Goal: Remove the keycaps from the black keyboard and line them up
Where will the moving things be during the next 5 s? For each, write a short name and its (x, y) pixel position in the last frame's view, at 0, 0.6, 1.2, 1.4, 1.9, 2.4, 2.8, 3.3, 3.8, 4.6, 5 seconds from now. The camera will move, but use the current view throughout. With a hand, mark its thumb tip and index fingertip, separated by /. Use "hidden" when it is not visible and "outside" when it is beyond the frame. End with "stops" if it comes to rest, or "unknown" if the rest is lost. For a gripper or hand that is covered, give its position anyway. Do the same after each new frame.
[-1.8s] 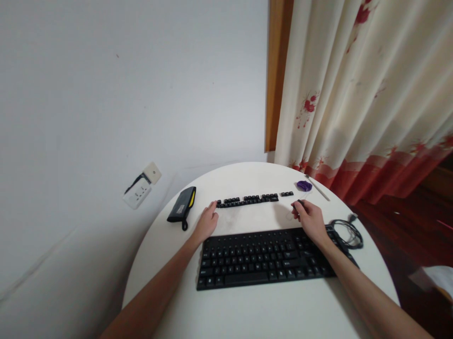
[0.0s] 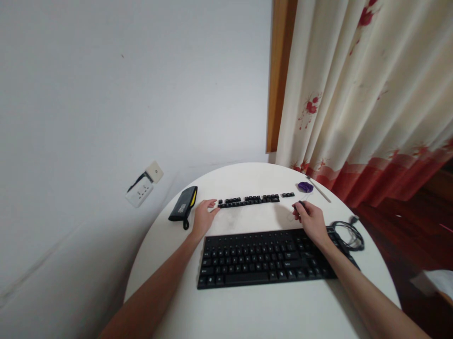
wire keycap puller with black handle: (302, 204) (302, 204) (303, 204) (307, 202) (318, 196) (305, 221) (300, 226) (303, 216) (314, 211) (331, 207) (331, 207)
small black keycap: hidden hidden hidden hidden hidden hidden hidden (305, 227) (312, 219) (289, 197) (289, 197)
left hand: (219, 208)/(217, 201) (219, 208)/(216, 201) (219, 209)/(216, 201) (216, 206)/(214, 200) (266, 237)/(270, 233) (298, 243)/(296, 235) (299, 242)/(297, 238) (299, 235)/(298, 236) (305, 230)/(309, 228) (288, 202)/(287, 198) (286, 200)/(284, 191)
right hand: (295, 202)/(293, 210) (296, 202)/(293, 209) (297, 201)/(293, 208) (302, 198)/(298, 205) (313, 196)/(308, 199) (302, 221)/(303, 228) (299, 230)/(299, 235) (299, 216)/(303, 226) (311, 211)/(311, 220) (330, 202)/(322, 212) (329, 203)/(323, 213)

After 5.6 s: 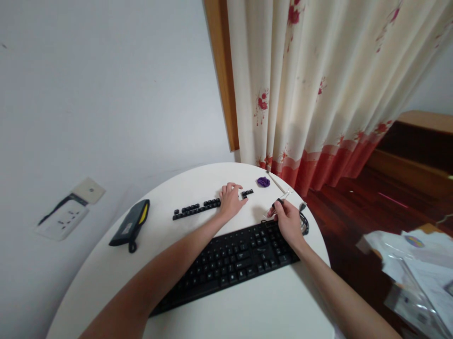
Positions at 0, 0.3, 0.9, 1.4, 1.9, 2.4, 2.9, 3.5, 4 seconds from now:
wire keycap puller with black handle: (278, 203) (269, 209) (257, 223) (259, 218) (257, 227) (259, 217) (265, 211) (275, 205) (272, 207)
small black keycap: hidden hidden hidden hidden hidden (256, 229) (259, 224) (250, 200) (251, 198)
left hand: (246, 199)/(242, 190) (248, 200)/(245, 190) (260, 242)/(260, 231) (261, 237)/(259, 236) (260, 237)/(256, 236) (260, 238)/(259, 236) (260, 232)/(263, 225) (255, 204)/(253, 202) (253, 202)/(250, 191)
right hand: (276, 201)/(272, 212) (266, 210)/(266, 219) (255, 228)/(253, 233) (256, 221)/(259, 228) (256, 232)/(257, 239) (258, 220)/(261, 227) (262, 215)/(262, 220) (271, 205)/(270, 214) (269, 208)/(268, 217)

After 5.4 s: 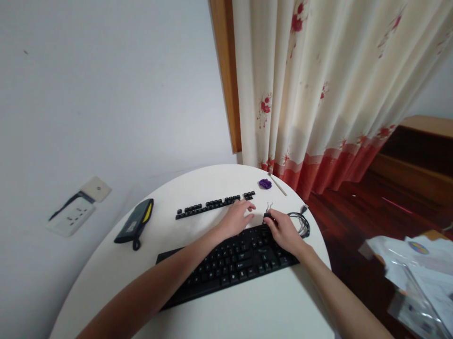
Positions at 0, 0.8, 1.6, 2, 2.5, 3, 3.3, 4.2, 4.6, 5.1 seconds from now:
wire keycap puller with black handle: (268, 216) (266, 218) (273, 208) (282, 204) (279, 205) (280, 205) (280, 205) (283, 203) (272, 216) (273, 220)
small black keycap: hidden (264, 231) (266, 217) (258, 200) (256, 197) stops
left hand: (252, 215)/(255, 211) (267, 237)/(267, 233) (266, 228)/(271, 222) (261, 203)/(259, 200) (258, 200)/(254, 191) (258, 199)/(252, 187) (258, 197)/(252, 186) (241, 225)/(244, 227) (270, 236)/(267, 229) (272, 236)/(269, 233)
right hand: (265, 218)/(268, 226) (263, 221)/(265, 228) (270, 210)/(271, 218) (279, 203)/(275, 213) (276, 205)/(273, 215) (276, 205)/(273, 215) (276, 205)/(273, 215) (279, 204)/(278, 211) (270, 219)/(271, 227) (269, 224)/(270, 228)

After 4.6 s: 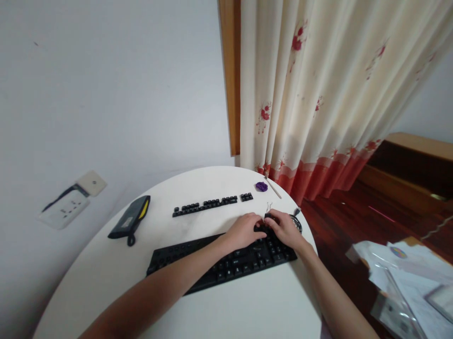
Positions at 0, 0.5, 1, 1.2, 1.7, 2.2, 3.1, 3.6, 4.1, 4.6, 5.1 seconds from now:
wire keycap puller with black handle: (268, 216) (269, 220) (269, 215) (270, 215) (272, 211) (272, 210) (281, 206) (281, 206) (276, 212) (274, 219) (273, 215)
small black keycap: hidden hidden (265, 227) (266, 226) (265, 221) (268, 223) (257, 195) stops
left hand: (265, 235)/(263, 228) (267, 236)/(265, 233) (268, 234)/(265, 234) (268, 233)/(266, 232) (265, 226)/(266, 221) (267, 229)/(271, 224) (259, 198)/(258, 196) (260, 199)/(258, 196) (261, 213)/(263, 212) (273, 234)/(275, 228) (273, 233)/(272, 228)
right hand: (266, 219)/(267, 226) (265, 223)/(265, 228) (266, 218)/(268, 225) (267, 216)/(269, 224) (269, 214)/(268, 219) (270, 213)/(271, 220) (278, 207)/(274, 214) (278, 207)/(274, 214) (273, 215)/(274, 219) (270, 222)/(272, 228) (271, 218)/(271, 224)

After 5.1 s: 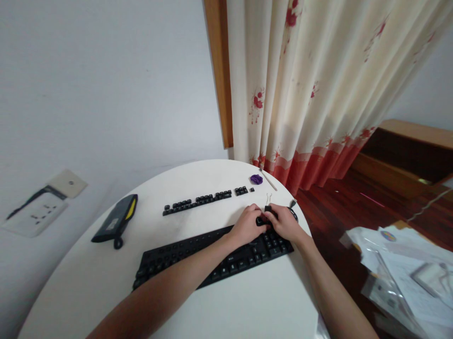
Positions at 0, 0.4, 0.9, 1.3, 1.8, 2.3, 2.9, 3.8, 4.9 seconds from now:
wire keycap puller with black handle: (268, 209) (269, 206) (270, 205) (271, 204) (272, 203) (272, 203) (278, 198) stops
small black keycap: hidden (267, 218) (265, 215) (265, 214) (266, 215) (266, 216) (264, 212) (257, 192) (256, 188)
left hand: (269, 227)/(268, 222) (268, 223)/(269, 221) (264, 220)/(266, 212) (265, 219)/(266, 213) (267, 219)/(270, 214) (268, 220)/(270, 215) (266, 216)/(266, 211) (261, 196)/(259, 190) (258, 191)/(255, 188)
right hand: (266, 212)/(266, 219) (267, 209)/(269, 216) (267, 207)/(267, 213) (268, 207)/(268, 213) (269, 206)/(271, 213) (269, 205)/(269, 212) (274, 200)/(273, 210) stops

